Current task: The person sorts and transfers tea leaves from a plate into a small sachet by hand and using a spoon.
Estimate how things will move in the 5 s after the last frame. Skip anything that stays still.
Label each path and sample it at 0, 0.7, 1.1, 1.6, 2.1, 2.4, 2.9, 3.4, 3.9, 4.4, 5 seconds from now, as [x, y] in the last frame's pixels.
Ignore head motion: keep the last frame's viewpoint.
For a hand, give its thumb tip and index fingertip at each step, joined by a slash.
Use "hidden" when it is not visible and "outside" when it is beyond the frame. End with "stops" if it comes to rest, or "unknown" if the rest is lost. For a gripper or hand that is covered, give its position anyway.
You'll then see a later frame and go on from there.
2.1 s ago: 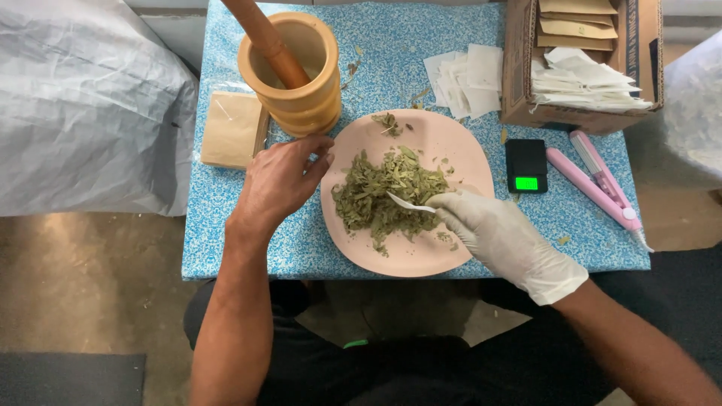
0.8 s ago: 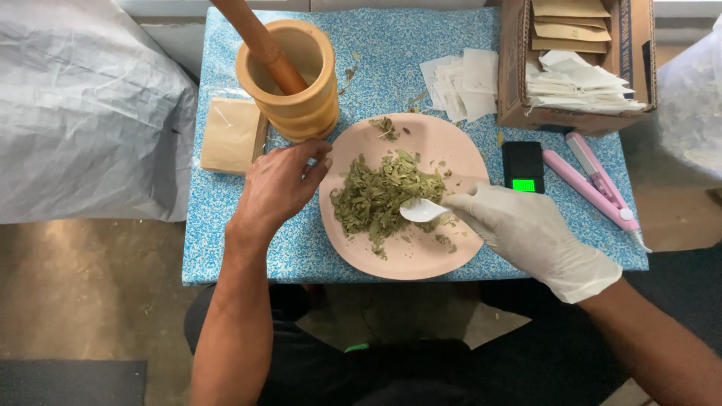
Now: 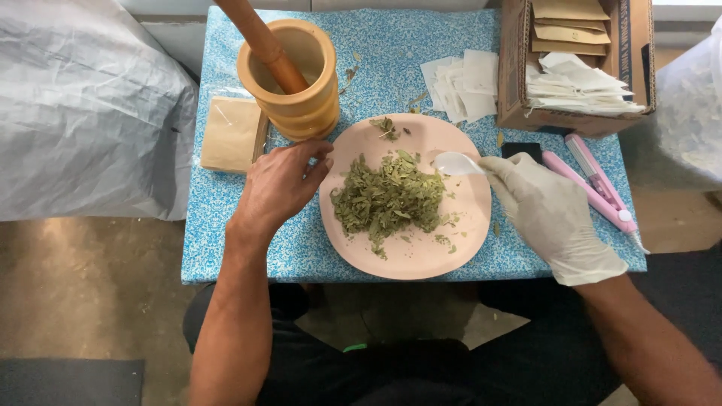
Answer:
white plastic spoon: [468, 166] [444, 195] [430, 181] [431, 195] [449, 180] [449, 182] [451, 173] stops
small white tea sachet: [479, 72] [479, 72] [479, 72] [479, 72] [479, 72] [479, 72] [479, 72] [479, 72] [479, 72] [475, 72] [435, 95]
left hand: [328, 159]/[330, 151] [327, 161]/[333, 151] [327, 161]/[332, 151] [326, 162]/[333, 151] [326, 162]/[333, 152] [325, 163]/[333, 154] [328, 162]/[330, 152] [328, 163]/[330, 154] [328, 168]/[329, 156] [328, 165]/[329, 150] [383, 156]/[380, 136]
right hand: [490, 178]/[484, 159] [469, 202]/[467, 200] [453, 183]/[447, 179] [457, 197]/[446, 191] [465, 189]/[461, 181] [460, 189]/[464, 184] [512, 119]/[509, 119] [538, 52]/[533, 53] [489, 76]/[494, 81] [508, 58]/[503, 76] [458, 96]/[467, 113]

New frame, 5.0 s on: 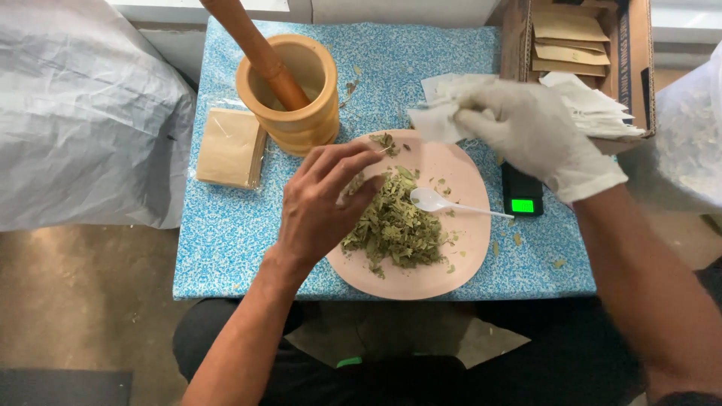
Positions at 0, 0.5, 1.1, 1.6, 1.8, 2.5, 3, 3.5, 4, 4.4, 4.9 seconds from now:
white plastic spoon: [450, 204] [450, 204] [450, 204] [450, 204] [450, 204] [450, 204] [450, 204] [450, 204] [450, 204] [451, 198] [471, 193]
small white tea sachet: [438, 123] [406, 197] [417, 185] [418, 182] [417, 182] [418, 180] [411, 174] [416, 180] [387, 163] [388, 165] [388, 172]
left hand: [382, 176]/[380, 157] [410, 195]/[405, 161] [399, 183]/[405, 166] [396, 179]/[401, 164] [400, 183]/[406, 168] [399, 181]/[406, 168] [386, 173]/[397, 156] [420, 206]/[408, 142] [384, 183]/[380, 145] [377, 182]/[376, 147] [376, 183]/[378, 153]
right hand: [458, 116]/[467, 133] [412, 191]/[411, 191] [424, 182]/[417, 177] [420, 174]/[411, 172] [415, 186]/[407, 186] [416, 187]/[429, 179] [421, 197]/[418, 167] [425, 186]/[418, 177] [457, 188]/[459, 178] [450, 213]/[467, 203] [479, 193]/[492, 195]

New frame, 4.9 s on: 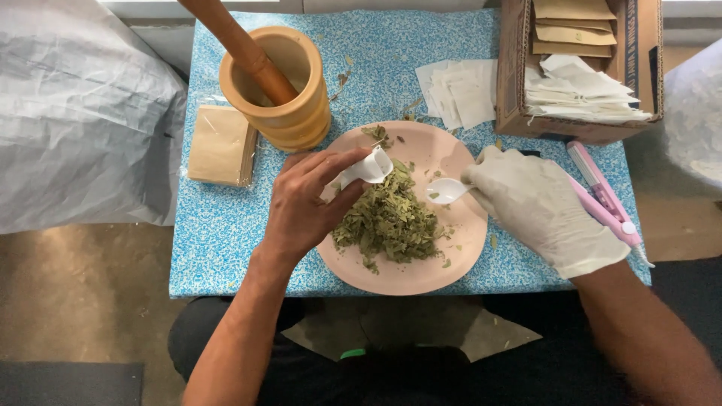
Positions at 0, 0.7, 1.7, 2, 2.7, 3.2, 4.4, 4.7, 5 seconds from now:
white plastic spoon: [457, 189] [447, 215] [462, 187] [436, 189] [376, 195] [380, 192] [415, 187] [424, 181] [437, 171]
small white tea sachet: [368, 170] [370, 181] [386, 196] [385, 199] [379, 197] [379, 196] [363, 183] [365, 184] [371, 188]
left hand: [364, 180]/[364, 149] [365, 188]/[372, 163] [382, 208]/[389, 176] [386, 211]/[393, 169] [379, 207]/[386, 157] [384, 209]/[387, 158] [361, 194]/[371, 148] [362, 198]/[372, 148] [367, 204]/[379, 156]
right hand: [475, 186]/[488, 187] [467, 203]/[469, 215] [479, 185]/[469, 165] [470, 174]/[455, 168] [486, 159]/[458, 170] [488, 150]/[464, 165] [433, 186]/[435, 173] [442, 180]/[442, 170] [458, 171]/[455, 163]

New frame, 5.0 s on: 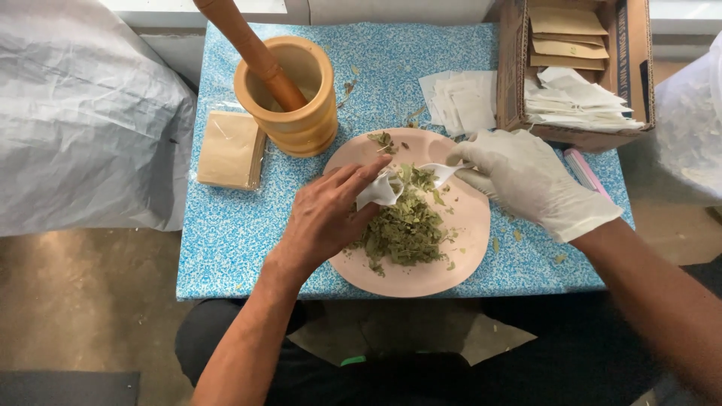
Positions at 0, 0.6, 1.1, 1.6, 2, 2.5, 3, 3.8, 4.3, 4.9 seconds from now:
white plastic spoon: [449, 170] [442, 176] [424, 185] [413, 181] [415, 175] [416, 170] [458, 174] [437, 198] [443, 195] [442, 200]
small white tea sachet: [379, 191] [385, 198] [387, 202] [385, 201] [383, 198] [381, 195] [370, 182] [373, 183] [377, 180] [385, 176]
left hand: [374, 206]/[387, 159] [380, 212]/[393, 165] [382, 216]/[397, 166] [380, 214]/[394, 163] [379, 211]/[391, 159] [383, 208]/[390, 158] [369, 195]/[374, 146] [372, 198]/[383, 146] [373, 194]/[384, 143] [388, 188]/[381, 137]
right hand: [462, 174]/[458, 167] [454, 181]/[447, 167] [528, 161]/[480, 138] [478, 144]/[465, 177] [465, 142]/[471, 176] [496, 144]/[473, 169] [510, 157]/[501, 170] [445, 199]/[449, 191] [454, 200]/[449, 191] [446, 202]/[445, 196]

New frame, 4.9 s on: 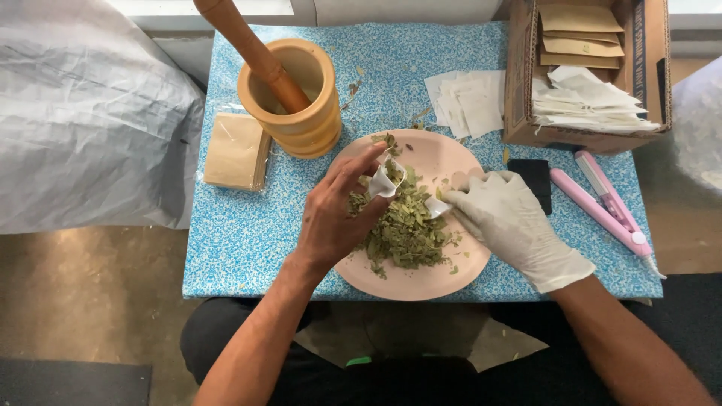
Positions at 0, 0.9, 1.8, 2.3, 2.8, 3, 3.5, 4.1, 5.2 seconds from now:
white plastic spoon: [443, 205] [459, 206] [459, 206] [459, 206] [459, 206] [459, 206] [459, 206] [459, 206] [474, 209]
small white tea sachet: [385, 180] [414, 185] [421, 197] [426, 169] [416, 189] [417, 191] [405, 185] [350, 154] [365, 164]
left hand: [388, 192]/[380, 141] [409, 200]/[401, 154] [412, 196]/[418, 186] [422, 205]/[402, 165] [418, 205]/[415, 161] [422, 211]/[416, 162] [405, 200]/[405, 154] [363, 169]/[344, 124] [373, 179]/[366, 135]
right hand: [449, 206]/[449, 200] [438, 188]/[443, 179] [431, 198]/[427, 188] [447, 177]/[452, 170] [422, 204]/[423, 196] [423, 203]/[424, 197] [441, 196]/[429, 180] [499, 207]/[501, 183] [495, 208]/[483, 190]

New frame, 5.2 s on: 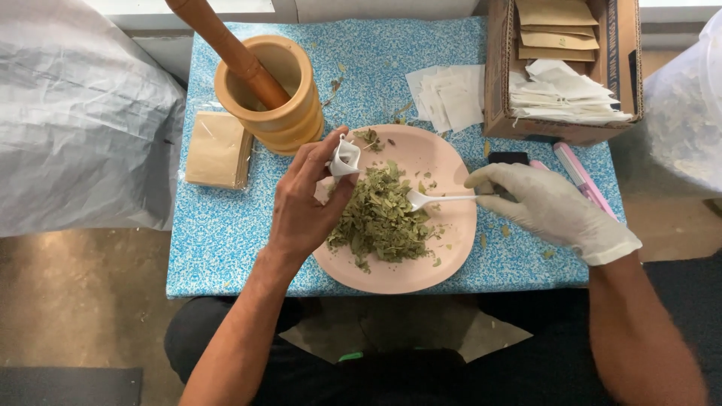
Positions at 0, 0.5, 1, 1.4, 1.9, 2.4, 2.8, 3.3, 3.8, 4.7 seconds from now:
white plastic spoon: [443, 198] [437, 191] [437, 178] [450, 167] [468, 147] [453, 153] [443, 160] [433, 164] [431, 164] [450, 148]
small white tea sachet: [344, 159] [370, 177] [370, 177] [371, 177] [380, 185] [379, 187] [378, 187] [376, 182] [377, 180] [350, 165]
left hand: [353, 174]/[343, 130] [375, 193]/[366, 148] [375, 193]/[369, 148] [376, 191]/[369, 149] [388, 198]/[380, 156] [393, 199]/[377, 154] [392, 197]/[375, 154] [387, 195]/[371, 149] [390, 193]/[375, 152] [366, 175]/[345, 132]
right hand: [475, 201]/[464, 183] [467, 184]/[456, 174] [456, 160]/[445, 163] [477, 142]/[461, 154] [517, 129]/[489, 135] [491, 147]/[468, 146] [470, 167]/[454, 157] [466, 183]/[452, 170] [465, 182]/[450, 167] [481, 139]/[465, 139]

